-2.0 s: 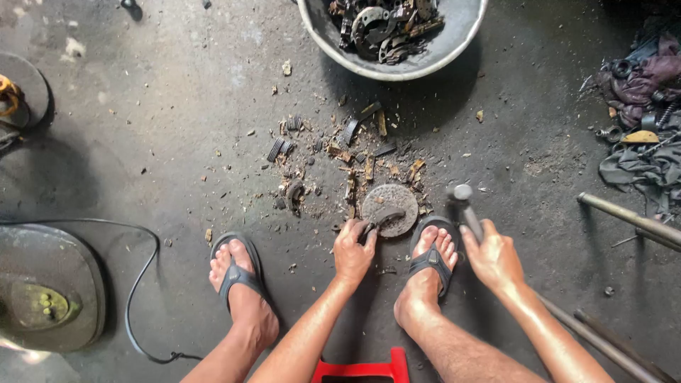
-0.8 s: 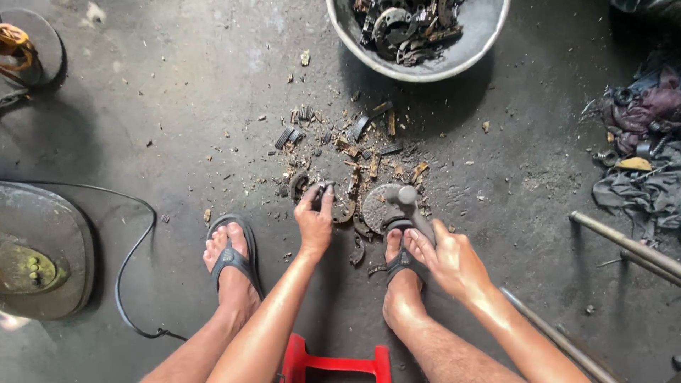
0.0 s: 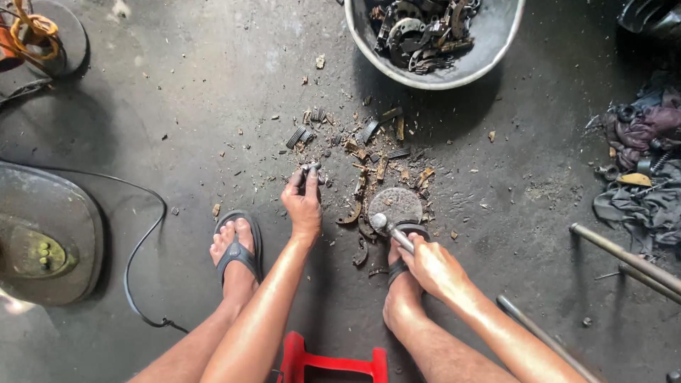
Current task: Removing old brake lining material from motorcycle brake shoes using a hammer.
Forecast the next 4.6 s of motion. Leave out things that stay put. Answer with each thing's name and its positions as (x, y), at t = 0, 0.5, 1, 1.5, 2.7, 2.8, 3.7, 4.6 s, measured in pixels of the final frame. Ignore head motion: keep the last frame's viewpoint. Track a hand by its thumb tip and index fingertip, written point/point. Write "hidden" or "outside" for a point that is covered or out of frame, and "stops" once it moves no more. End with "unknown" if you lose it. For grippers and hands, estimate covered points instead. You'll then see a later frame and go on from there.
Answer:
metal hammer: (392, 231) (419, 218) (449, 207) (418, 208) (412, 227) (444, 217) (471, 216) (469, 210)
small metal chisel: (303, 179) (305, 181) (302, 179) (303, 180) (317, 183) (347, 196) hidden hidden
curved dark brake shoe: (406, 226) (406, 226) (406, 226) (406, 226) (406, 226) (406, 226) (406, 217) (419, 215)
left hand: (313, 172)/(316, 167) (316, 174)/(319, 170) (313, 173)/(317, 170) (313, 173)/(317, 170) (331, 178)/(333, 175) (360, 195)/(353, 187) (391, 230)/(392, 220) (399, 219)/(400, 196)
right hand: (402, 249)/(412, 237) (421, 240)/(427, 243) (443, 227)/(448, 240) (420, 236)/(427, 231) (412, 246)/(417, 245) (439, 238)/(446, 251) (466, 230)/(477, 245) (466, 228)/(478, 239)

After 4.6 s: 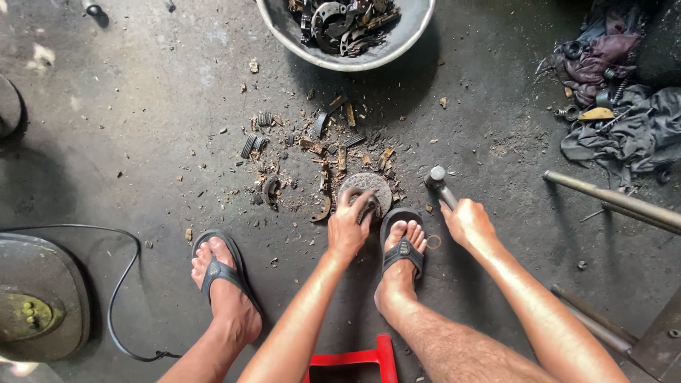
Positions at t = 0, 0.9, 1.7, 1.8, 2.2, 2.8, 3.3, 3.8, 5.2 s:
metal hammer: (442, 187) (391, 210) (359, 223) (357, 230) (443, 178) (456, 132) (452, 110) (425, 108) (435, 193)
small metal chisel: hidden (284, 200) (276, 194) (274, 196) (285, 196) (268, 202) (268, 207) (295, 194) (348, 207)
curved dark brake shoe: (368, 205) (363, 211) (363, 211) (363, 211) (363, 211) (390, 175) (416, 140) hidden hidden
curved brake shoe with worn lining: (270, 189) (270, 189) (270, 189) (270, 189) (270, 189) (280, 189) (285, 196) (309, 193) (361, 196)
left hand: (366, 211)/(362, 188) (292, 191)/(287, 191) (283, 186)/(279, 186) (283, 186)/(279, 185) (296, 190)/(287, 186) (283, 197)/(265, 193) (285, 202)/(264, 196) (310, 189)/(301, 188) (365, 206)/(364, 211)
right hand: (441, 206)/(457, 214) (395, 231)/(407, 220) (366, 244)/(379, 234) (374, 248)/(381, 237) (431, 204)/(442, 206) (444, 156)/(471, 155) (430, 133)/(434, 146) (414, 139)/(420, 154) (434, 218)/(448, 217)

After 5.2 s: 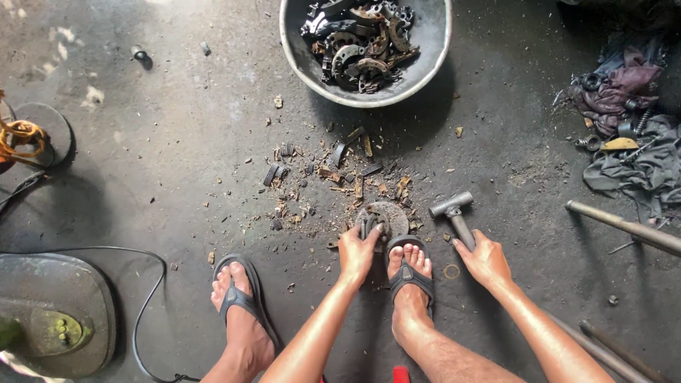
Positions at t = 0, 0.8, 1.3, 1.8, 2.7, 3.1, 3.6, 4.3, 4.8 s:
metal hammer: (456, 215) (457, 215) (457, 213) (459, 213) (459, 214) (453, 208) (409, 220) (421, 216) (446, 226)
small metal chisel: (364, 228) (343, 231) (319, 140) (325, 161) (335, 194) (345, 244) (351, 244) (369, 254) (353, 229)
curved rusty brake shoe: (341, 234) (341, 234) (341, 234) (341, 234) (343, 75) hidden hidden hidden hidden
curved grey brake shoe: (359, 246) (359, 246) (359, 246) (359, 246) (359, 246) (360, 253) (387, 240) (391, 239) (351, 220)
left hand: (380, 227)/(380, 232) (367, 238)/(360, 226) (345, 141)/(344, 133) (351, 242)/(332, 227) (361, 192)/(351, 175) (361, 249)/(346, 235) (373, 239)/(370, 244) (396, 259)/(389, 256) (356, 231)/(356, 212)
right hand: (455, 241)/(472, 240) (455, 241)/(470, 237) (456, 239)/(472, 236) (457, 239)/(473, 236) (458, 241)/(472, 236) (446, 235)/(459, 241) (405, 252)/(402, 251) (414, 250)/(410, 250) (441, 251)/(447, 258)

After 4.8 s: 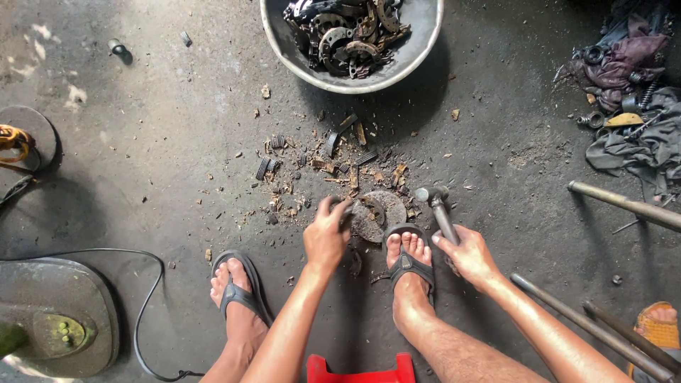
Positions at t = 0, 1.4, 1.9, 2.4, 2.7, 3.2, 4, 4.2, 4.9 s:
metal hammer: (439, 211) (388, 225) (374, 237) (401, 232) (425, 214) (405, 220) (366, 235) (371, 258) (465, 205)
small metal chisel: (345, 218) (288, 206) (283, 207) (286, 206) (299, 205) (313, 211) (303, 203) (303, 203) (401, 213)
curved brake shoe with worn lining: (373, 207) (373, 207) (373, 207) (373, 207) (373, 207) (373, 207) (373, 207) (373, 207) (397, 221)
curved grey brake shoe: (343, 209) (311, 228) stops
left hand: (348, 220)/(348, 201) (298, 197)/(302, 202) (292, 197)/(297, 198) (295, 197)/(300, 203) (310, 198)/(315, 204) (325, 207)/(322, 212) (315, 197)/(318, 200) (311, 197)/(319, 195) (404, 217)/(410, 210)
right hand: (435, 237)/(441, 243) (394, 255)/(404, 240) (394, 260)/(398, 240) (409, 255)/(421, 255) (419, 245)/(431, 237) (412, 251)/(426, 243) (381, 262)/(392, 251) (396, 276)/(408, 252) (458, 239)/(464, 257)

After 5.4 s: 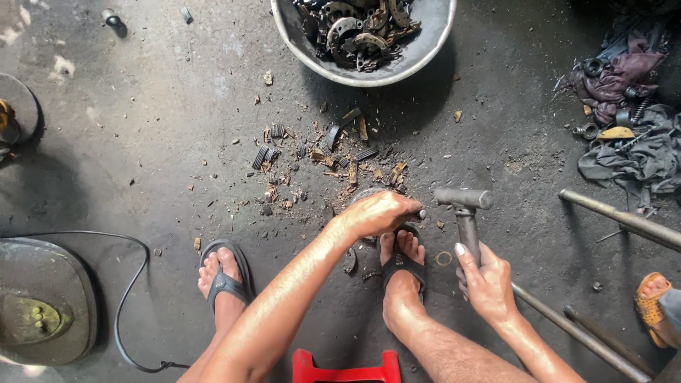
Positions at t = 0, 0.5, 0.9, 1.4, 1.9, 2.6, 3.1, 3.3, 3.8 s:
metal hammer: (466, 213) (465, 218) (464, 221) (445, 228) (453, 221) (466, 205) (468, 200) (464, 196) (467, 212)
small metal chisel: (414, 215) (416, 217) (415, 215) (404, 222) (342, 223) (346, 233) (369, 219) (376, 224) (380, 209)
curved brake shoe with worn lining: (406, 222) (407, 223) (407, 222) (399, 229) (357, 241) (356, 237) (384, 220) (391, 219) (392, 227)
left hand: (410, 218)/(418, 212) (413, 218)/(422, 211) (411, 219)/(421, 212) (403, 226)/(414, 216) (347, 226)/(343, 217) (359, 238)/(343, 225) (377, 223)/(370, 206) (382, 227)/(378, 215) (383, 213)/(385, 200)
right hand: (459, 247)/(460, 262) (458, 253)/(462, 263) (463, 257)/(473, 254) (455, 266)/(463, 269) (461, 258)/(472, 261) (407, 253)/(419, 257) (448, 234)/(463, 239) (461, 229)/(478, 235) (470, 238)/(489, 245)

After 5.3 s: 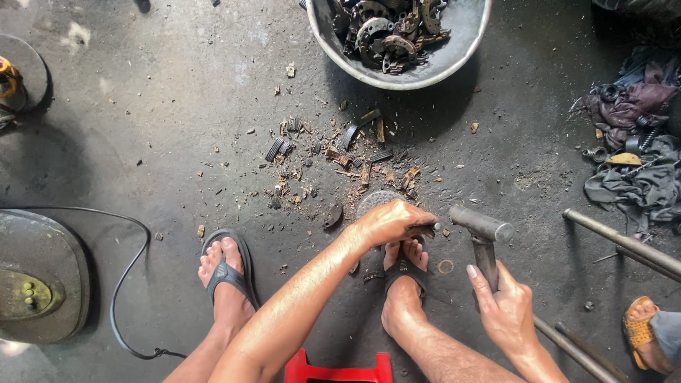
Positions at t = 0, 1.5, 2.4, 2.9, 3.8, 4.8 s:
metal hammer: (482, 237) (490, 222) (476, 228) (478, 187) (462, 217) (447, 218)
small metal chisel: (428, 227) (418, 217) (422, 218) (416, 209) (414, 220) (405, 221)
curved brake shoe with worn lining: (421, 232) (414, 225) (415, 227) (411, 221) (410, 227) (406, 229)
left hand: (426, 233)/(437, 222) (420, 223)/(428, 212) (421, 224)/(429, 212) (420, 217)/(426, 202) (414, 226)/(423, 212) (410, 227)/(413, 213)
right hand: (472, 270)/(481, 274) (479, 256)/(488, 272) (474, 266)/(486, 277) (466, 236)/(479, 246) (462, 257)/(474, 267) (454, 260)/(467, 259)

